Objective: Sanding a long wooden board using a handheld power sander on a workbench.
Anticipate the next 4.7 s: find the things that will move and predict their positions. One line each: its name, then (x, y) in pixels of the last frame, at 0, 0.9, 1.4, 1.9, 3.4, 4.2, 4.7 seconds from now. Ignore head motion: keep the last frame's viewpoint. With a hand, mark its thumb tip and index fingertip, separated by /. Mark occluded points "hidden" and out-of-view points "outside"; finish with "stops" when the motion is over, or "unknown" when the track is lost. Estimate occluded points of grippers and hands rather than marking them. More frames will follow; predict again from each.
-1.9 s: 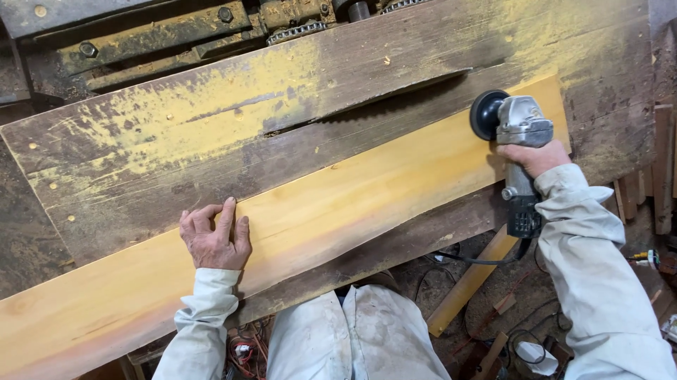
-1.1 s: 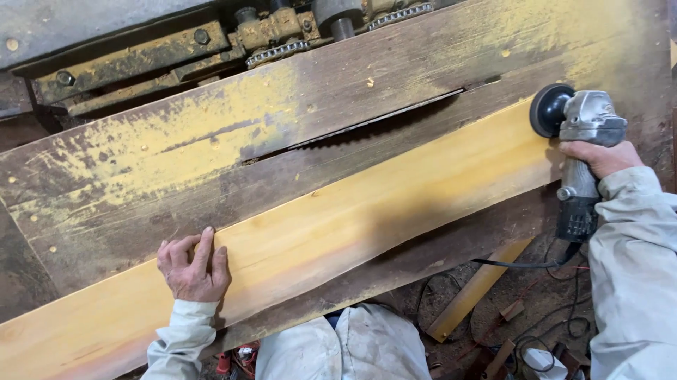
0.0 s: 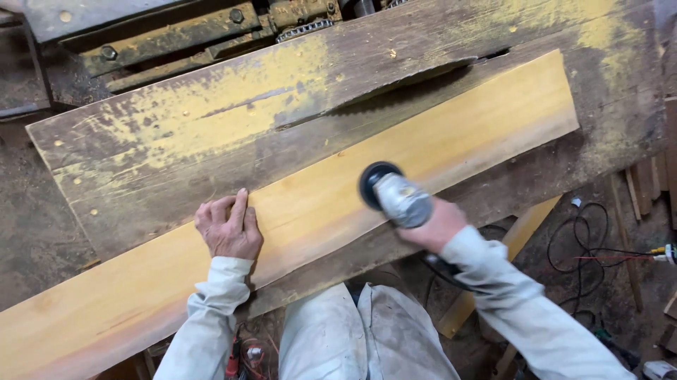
handheld disc sander: (404, 205) (528, 183) (375, 223) (438, 162) (273, 242) (481, 138) (581, 105)
long yellow wooden board: (291, 224) (291, 224) (291, 224) (291, 224) (291, 224) (304, 197) (327, 193)
left hand: (251, 207)/(246, 191) (247, 207)/(244, 193) (248, 206)/(243, 189) (245, 205)/(245, 190) (174, 216)/(188, 186) (355, 150)/(346, 133) (360, 147)/(355, 131)
right hand: (393, 234)/(410, 216) (508, 191)/(521, 188) (371, 256)/(389, 231) (418, 191)/(440, 176) (274, 283)/(296, 246) (464, 164)/(482, 151) (558, 121)/(571, 114)

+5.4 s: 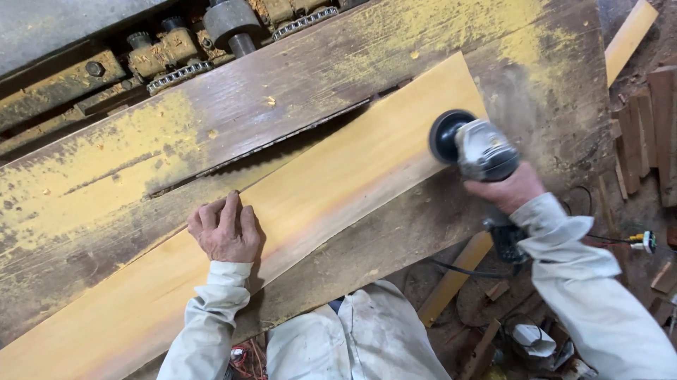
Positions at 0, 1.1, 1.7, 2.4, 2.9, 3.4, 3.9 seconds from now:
handheld disc sander: (487, 164) (332, 306) (473, 243) (375, 232) (458, 194) (448, 204) (320, 247)
long yellow wooden board: (264, 230) (244, 255) (235, 270) stops
left hand: (246, 206)/(238, 195) (211, 274)/(201, 263) stops
right hand: (466, 187)/(479, 175) (330, 348)/(353, 315) (446, 256)/(464, 250) (366, 266)/(385, 244) (431, 211)/(450, 201) (425, 225)/(441, 210) (312, 291)/(333, 264)

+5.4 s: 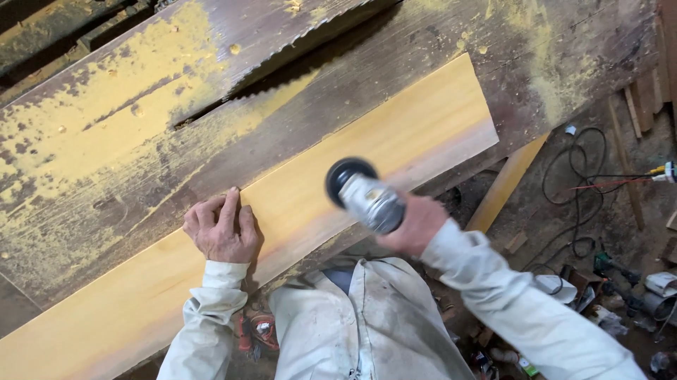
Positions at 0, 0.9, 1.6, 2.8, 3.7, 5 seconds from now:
handheld disc sander: (370, 203) (479, 158) (290, 217) (335, 170) (307, 235) (486, 335)
long yellow wooden board: (259, 224) (259, 224) (259, 224) (257, 235) (252, 238) (313, 117)
left hand: (248, 206)/(238, 192) (239, 204)/(236, 192) (198, 236)/(190, 225) (170, 267)/(158, 252) (153, 292)/(112, 289) (329, 169)/(334, 160)
right hand: (369, 241)/(389, 213) (459, 183)/(475, 170) (291, 256)/(310, 222) (323, 207)/(338, 177) (300, 283)/(307, 241) (501, 342)/(479, 323)

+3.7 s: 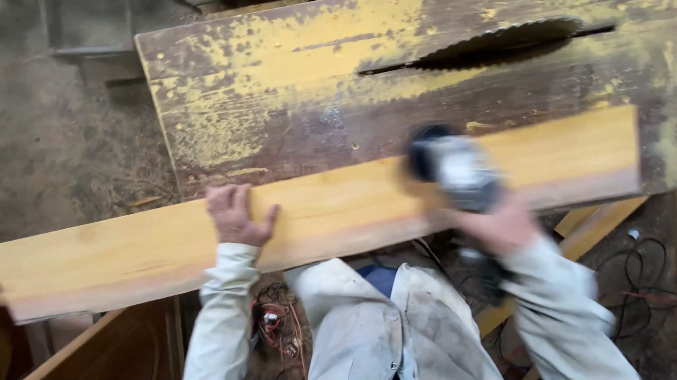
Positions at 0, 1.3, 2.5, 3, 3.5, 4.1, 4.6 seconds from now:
handheld disc sander: (463, 182) (553, 374) (291, 300) (279, 303) (330, 295) (399, 283) (464, 273)
long yellow wooden board: (323, 214) (420, 127) (383, 174) (371, 171) stops
left hand: (277, 205)/(247, 188) (468, 149)/(477, 142) (348, 197)/(341, 163) (348, 198)/(343, 165) (349, 200)/(344, 166) (353, 206)/(350, 170) (356, 208)/(351, 171)
right hand: (445, 220)/(452, 192) outside/(546, 360) (305, 288)/(290, 283) (295, 286)/(279, 282) (349, 275)/(334, 273) (416, 266)/(400, 264) (482, 255)/(465, 253)

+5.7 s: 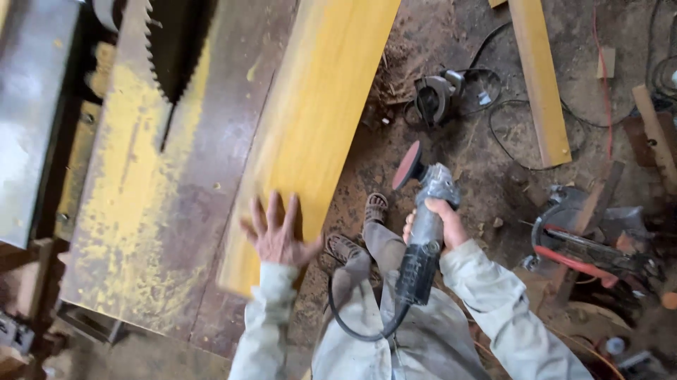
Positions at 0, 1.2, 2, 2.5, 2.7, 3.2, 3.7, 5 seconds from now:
handheld disc sander: (425, 224) (347, 285) (400, 148) (449, 68) (439, 147) (369, 223) (390, 166) outside
long yellow wooden board: (309, 132) (298, 172) (329, 101) stops
left hand: (327, 236)/(295, 195) (281, 160)/(253, 151) (289, 163)/(257, 147) (288, 170)/(256, 156) (283, 177)/(253, 161) (313, 51)/(283, 41) (317, 54)/(290, 46) (319, 49)/(290, 32)
right hand: (423, 201)/(411, 211) (343, 260)/(335, 270) (393, 123)/(386, 141) (447, 44)/(435, 65) (426, 119)/(421, 137) (366, 203)/(356, 217) (384, 140)/(376, 155) outside

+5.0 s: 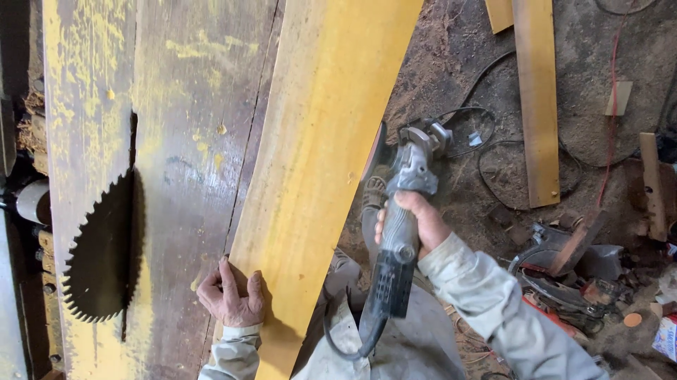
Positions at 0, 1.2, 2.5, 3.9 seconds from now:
handheld disc sander: (400, 224) (409, 313) (383, 277) (400, 247)
long yellow wooden board: (315, 169) (296, 230) (305, 212) (309, 211)
left hand: (255, 274)/(222, 261) (332, 348)/(323, 337) (291, 237)/(261, 214) (290, 240)/(261, 218)
right hand: (395, 199)/(385, 204) (409, 291)/(396, 293) (375, 249)/(368, 256) (397, 223)/(386, 228)

